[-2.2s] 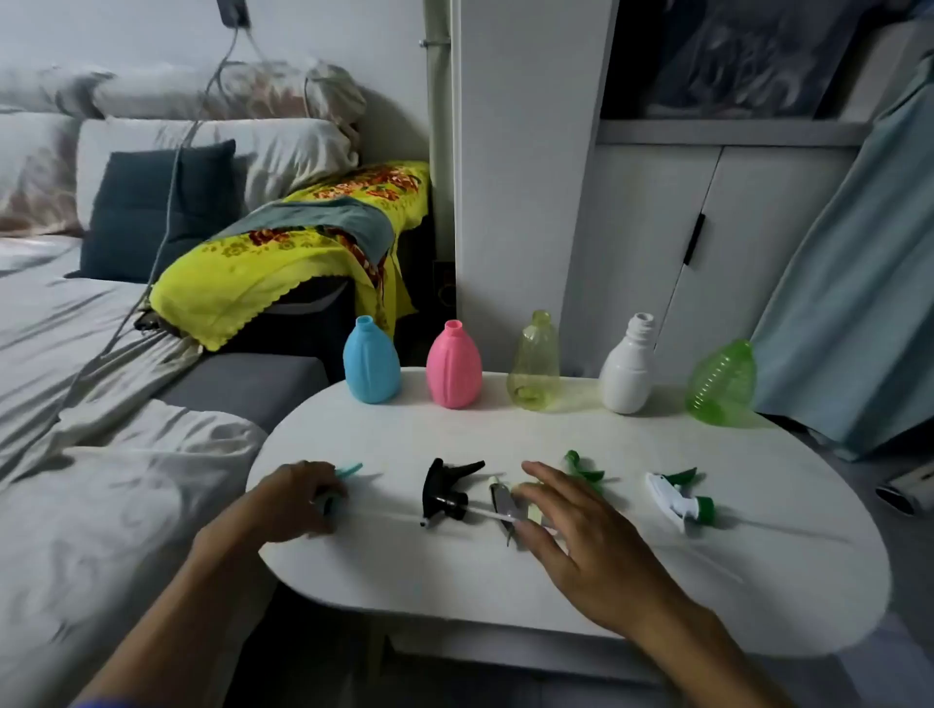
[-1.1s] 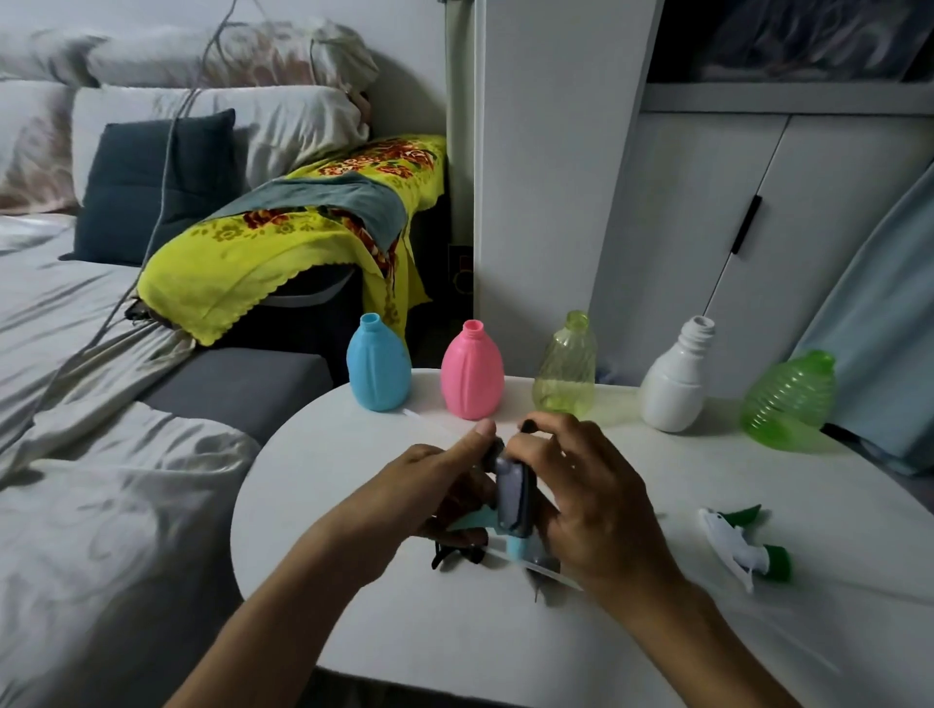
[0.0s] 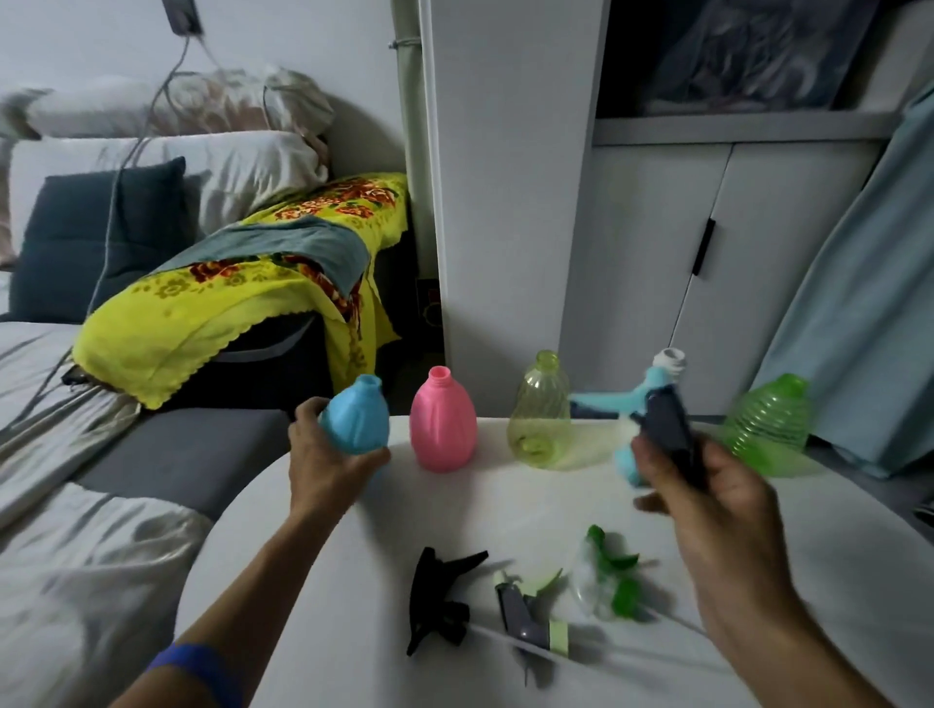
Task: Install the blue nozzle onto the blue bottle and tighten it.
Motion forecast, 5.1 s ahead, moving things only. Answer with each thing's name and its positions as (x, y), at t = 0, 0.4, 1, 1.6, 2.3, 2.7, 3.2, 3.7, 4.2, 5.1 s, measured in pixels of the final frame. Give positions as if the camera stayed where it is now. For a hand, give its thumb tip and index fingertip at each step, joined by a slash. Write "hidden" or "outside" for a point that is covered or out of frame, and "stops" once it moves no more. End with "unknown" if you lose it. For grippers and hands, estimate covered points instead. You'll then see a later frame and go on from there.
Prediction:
blue and gray spray nozzle: (660, 426) (739, 402) (601, 468) (588, 466) (607, 474) (605, 552) (629, 528) (614, 544) (617, 529) (649, 530)
blue bottle: (355, 419) (454, 494) (471, 506) (481, 508) (488, 517) (485, 568) (464, 562) (488, 560) (491, 542) (512, 552)
left hand: (391, 454)/(333, 403) (459, 558)/(441, 445) (477, 568)/(467, 445) (489, 573)/(476, 448) (486, 586)/(495, 449) (476, 644)/(497, 491) (457, 645)/(477, 490) (480, 639)/(498, 483) (485, 615)/(498, 469) (522, 626)/(513, 474)
right hand: (649, 444)/(639, 430) (710, 410)/(708, 403) (562, 485)/(566, 461) (600, 453)/(603, 443) (619, 486)/(613, 449) (572, 590)/(557, 519) (592, 568)/(593, 507) (569, 583)/(570, 519) (565, 559)/(580, 504) (656, 467)/(592, 421)

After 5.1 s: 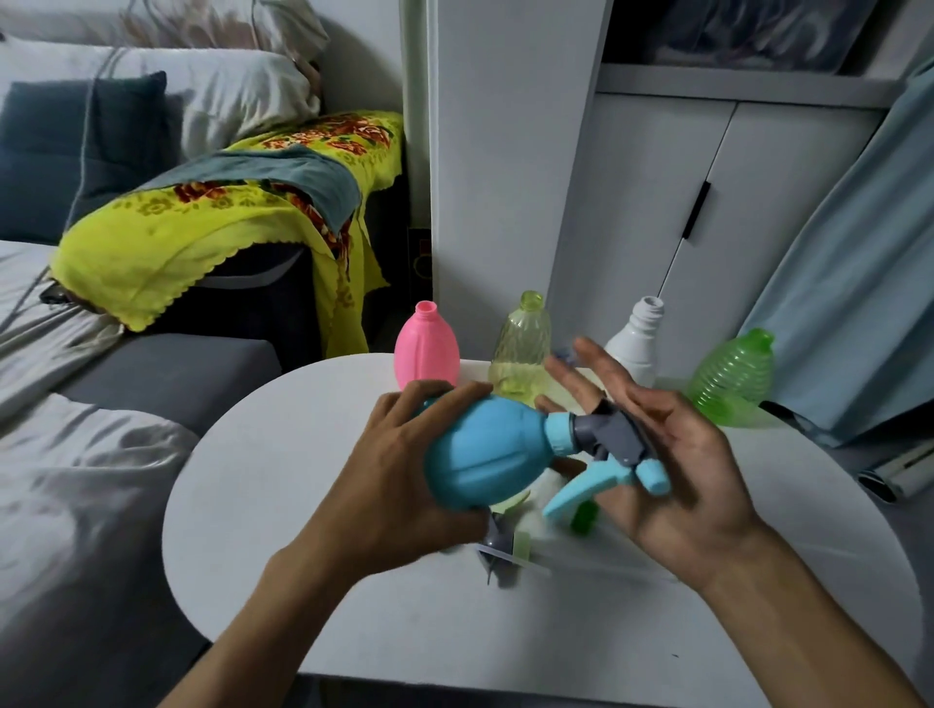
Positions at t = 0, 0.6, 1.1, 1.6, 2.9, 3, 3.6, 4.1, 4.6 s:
blue and gray spray nozzle: (610, 442) (602, 357) (604, 360) (617, 328) (638, 368) (631, 370) (633, 378) (683, 373) (707, 370)
blue bottle: (485, 453) (516, 450) (508, 434) (520, 434) (532, 507) (530, 513) (538, 486) (552, 479) (570, 456)
left hand: (489, 521)/(490, 388) (545, 515)/(519, 398) (535, 500)/(497, 384) (554, 514)/(507, 381) (566, 515)/(563, 450) (567, 517)/(563, 465) (585, 521)/(540, 437) (521, 429)/(561, 460) (554, 471)/(528, 395)
right hand: (623, 386)/(568, 345) (579, 390)/(591, 338) (584, 375)/(553, 364) (608, 363)/(579, 347) (575, 375)/(588, 432) (567, 378)/(587, 434) (556, 370)/(571, 422) (609, 356)/(629, 409) (646, 347)/(652, 400)

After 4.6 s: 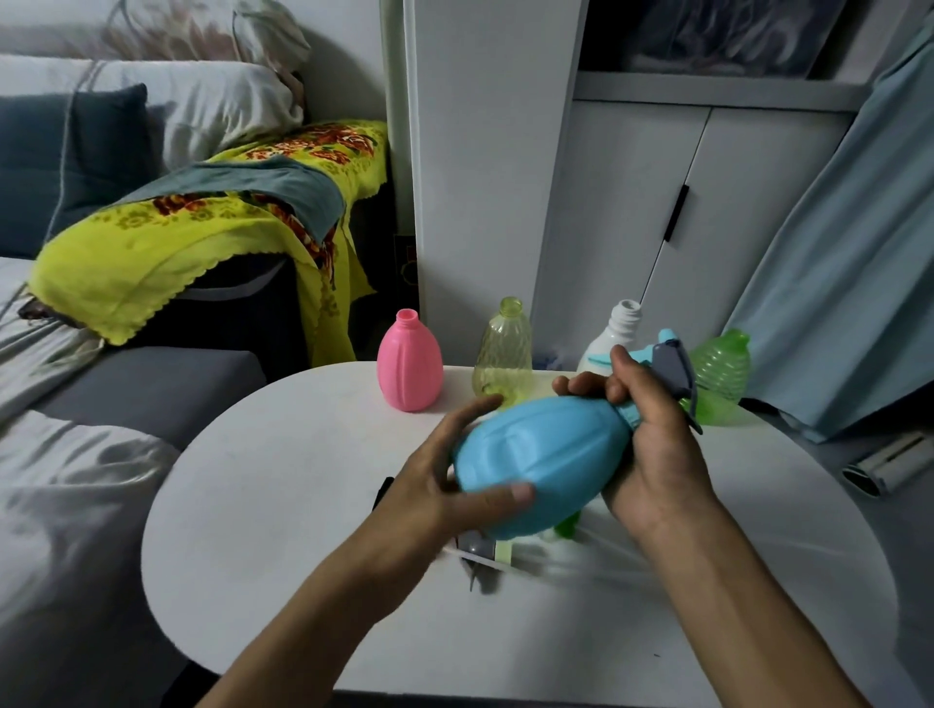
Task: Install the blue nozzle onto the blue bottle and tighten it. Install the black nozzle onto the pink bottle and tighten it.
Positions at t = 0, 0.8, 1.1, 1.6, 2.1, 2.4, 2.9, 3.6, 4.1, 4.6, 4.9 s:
blue and gray spray nozzle: (668, 374) (637, 372) (634, 374) (357, 295) (293, 292) stops
blue bottle: (540, 461) (524, 465) (527, 467) (347, 399) (311, 370) stops
black spray nozzle: hidden hidden hidden (393, 519) (393, 519) (391, 513) (515, 361) (667, 346) (673, 345) (679, 335) (624, 350)
pink bottle: (409, 363) (409, 363) (409, 363) (409, 363) (409, 363) (409, 363) (409, 363) (408, 352) (420, 435) (418, 419) (424, 423)
left hand: (524, 477)/(503, 401) (554, 534)/(503, 415) (557, 537)/(497, 415) (392, 405)/(342, 348) (327, 370)/(299, 328) (329, 370)/(293, 331) (333, 374)/(315, 345) (446, 377)/(391, 341) (444, 493)/(399, 392) (443, 482)/(398, 386) (444, 490)/(400, 392)
right hand: (614, 351)/(622, 403) (575, 358)/(591, 412) (568, 360)/(582, 414) (435, 488)/(452, 443) (400, 542)/(391, 504) (412, 631)/(406, 570) (503, 398)/(527, 356) (640, 363)/(680, 310) (655, 364)/(697, 316) (654, 358)/(693, 310) (605, 374)/(646, 324)

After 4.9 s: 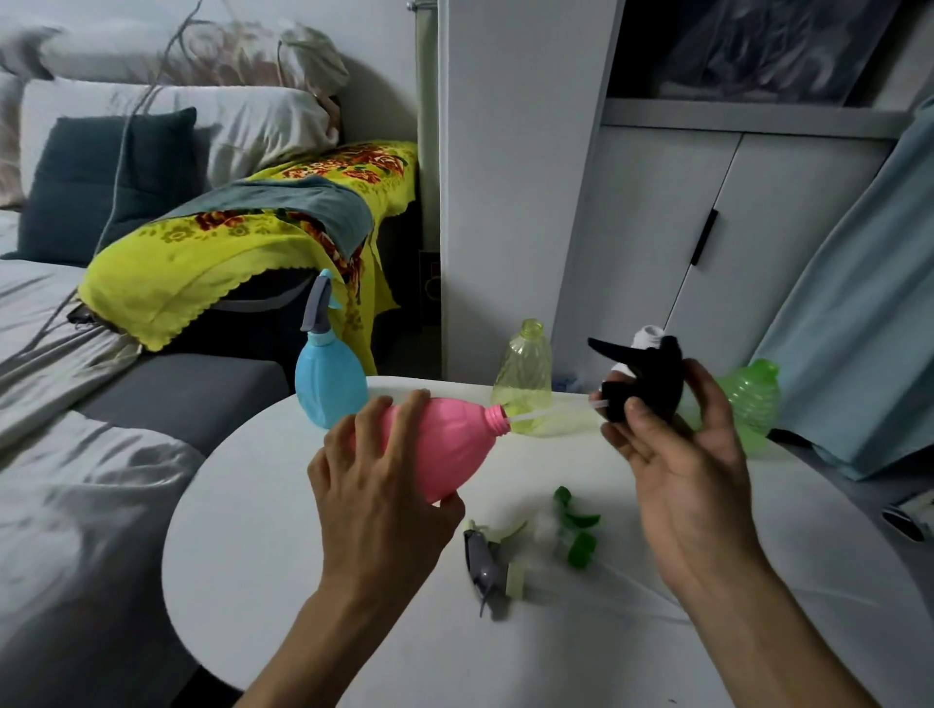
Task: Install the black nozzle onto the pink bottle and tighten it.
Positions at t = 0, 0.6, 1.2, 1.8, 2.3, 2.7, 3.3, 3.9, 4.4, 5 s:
black spray nozzle: (647, 380) (563, 409) (558, 458) (567, 481) (581, 488) (583, 476) (556, 399) (570, 404) (610, 402) (622, 388)
pink bottle: (441, 444) (452, 449) (455, 464) (465, 483) (468, 476) (466, 479) (504, 510) (500, 484) (500, 481) (524, 471)
left hand: (458, 513)/(419, 412) (466, 511)/(431, 405) (452, 527)/(444, 416) (471, 550)/(463, 423) (466, 541)/(458, 420) (483, 546)/(463, 424) (546, 574)/(512, 451) (548, 550)/(481, 426) (514, 509)/(486, 418) (569, 537)/(495, 427)
right hand: (626, 404)/(670, 354) (532, 450)/(564, 388) (547, 475)/(531, 435) (527, 509)/(523, 471) (534, 485)/(552, 430) (615, 423)/(558, 422) (543, 447)/(541, 408) (542, 435)/(544, 422) (575, 416)/(556, 404) (602, 403)/(575, 392)

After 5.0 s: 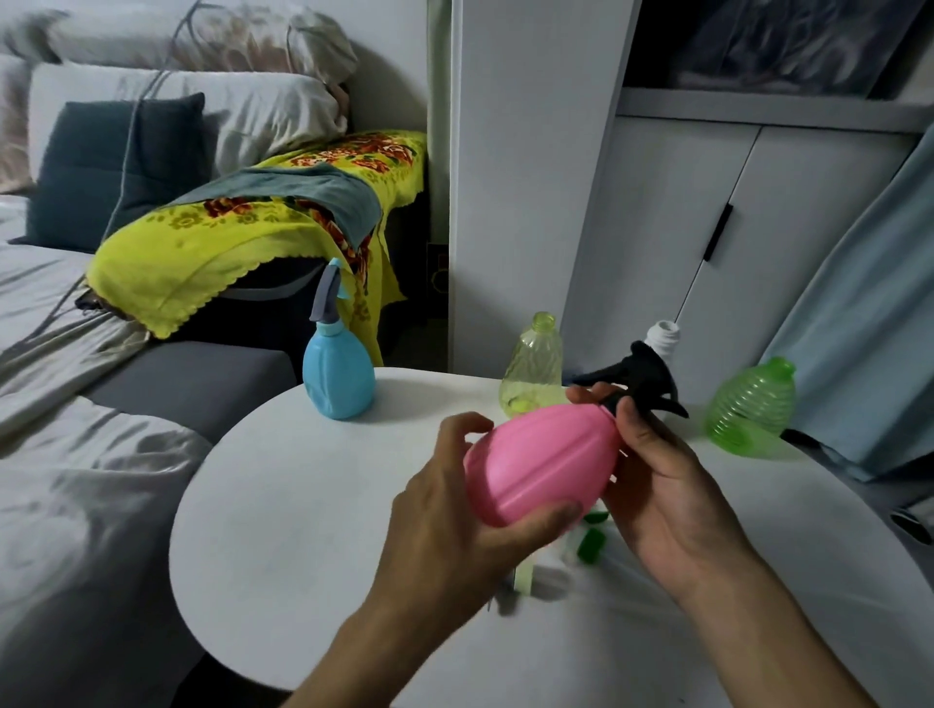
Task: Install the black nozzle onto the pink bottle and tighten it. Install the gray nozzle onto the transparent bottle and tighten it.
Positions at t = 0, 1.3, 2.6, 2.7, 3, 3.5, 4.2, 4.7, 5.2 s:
black spray nozzle: (641, 382) (676, 405) (446, 308) stops
pink bottle: (540, 466) (574, 508) (441, 381) stops
gray and pale green spray nozzle: (511, 582) (511, 582) (511, 582) (495, 554) (497, 561) (793, 349) (896, 367) (762, 364) (623, 413)
transparent yellowish bottle: (533, 369) (533, 369) (533, 369) (533, 369) (533, 369) (539, 367) (466, 448) (458, 447) (487, 468)
left hand: (586, 533)/(509, 420) (609, 598)/(537, 443) (462, 395)/(428, 350) (461, 398)/(427, 357) (417, 438)/(413, 410) (563, 391)/(526, 326) (497, 499)/(473, 400) (475, 499)/(457, 406) (496, 519)/(492, 420)
right hand: (619, 398)/(590, 386) (609, 400)/(629, 448) (509, 553)/(507, 519) (513, 569)/(501, 538) (515, 558)/(502, 539) (778, 389)/(807, 358) (870, 375)/(835, 357) (742, 385)/(720, 362) (592, 437)/(606, 387)

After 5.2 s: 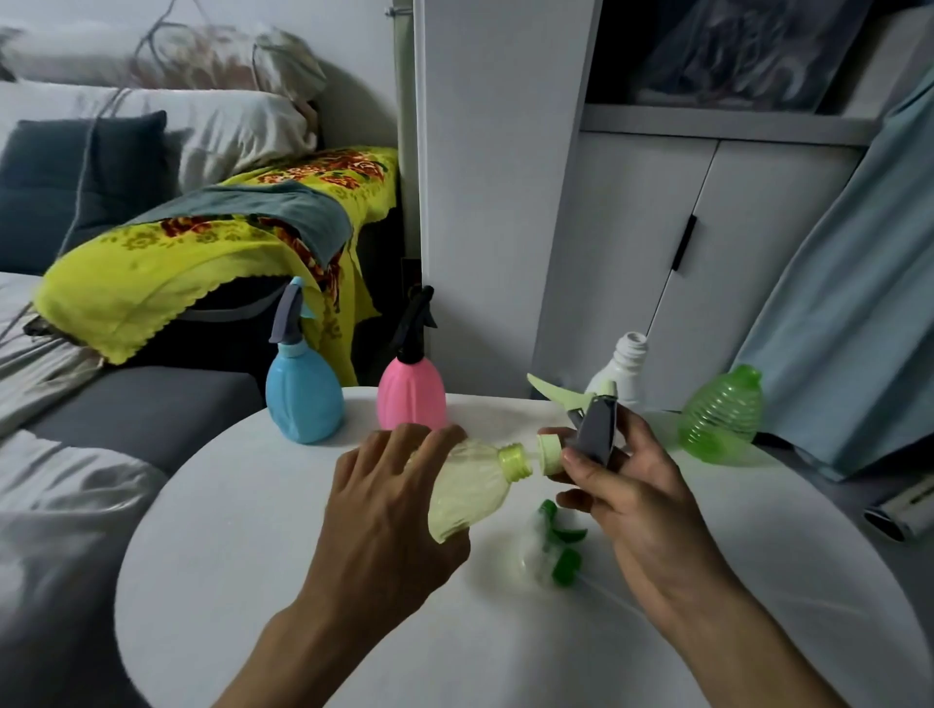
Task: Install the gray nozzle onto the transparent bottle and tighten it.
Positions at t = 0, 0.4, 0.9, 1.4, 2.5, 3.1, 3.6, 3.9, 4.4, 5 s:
gray and pale green spray nozzle: (590, 431) (588, 441) (581, 444) (567, 426) (529, 548) (527, 541) (548, 526) (555, 530) (558, 528) (568, 515)
transparent yellowish bottle: (457, 491) (458, 493) (457, 495) (479, 517) (416, 575) (422, 545) (434, 522) (437, 521) (437, 517) (446, 512)
left hand: (466, 545)/(458, 442) (470, 545)/(470, 443) (465, 547)/(467, 441) (512, 579)/(496, 462) (434, 645)/(468, 508) (429, 604)/(461, 485) (443, 584)/(468, 470) (442, 582)/(470, 470) (437, 575)/(464, 467) (450, 571)/(475, 464)
right hand: (560, 456)/(573, 403) (559, 475)/(568, 404) (548, 480)/(559, 394) (545, 466)/(556, 394) (497, 570)/(500, 525) (489, 552)/(487, 503) (504, 538)/(511, 493) (514, 521)/(515, 486) (510, 523)/(517, 481) (510, 540)/(529, 470)

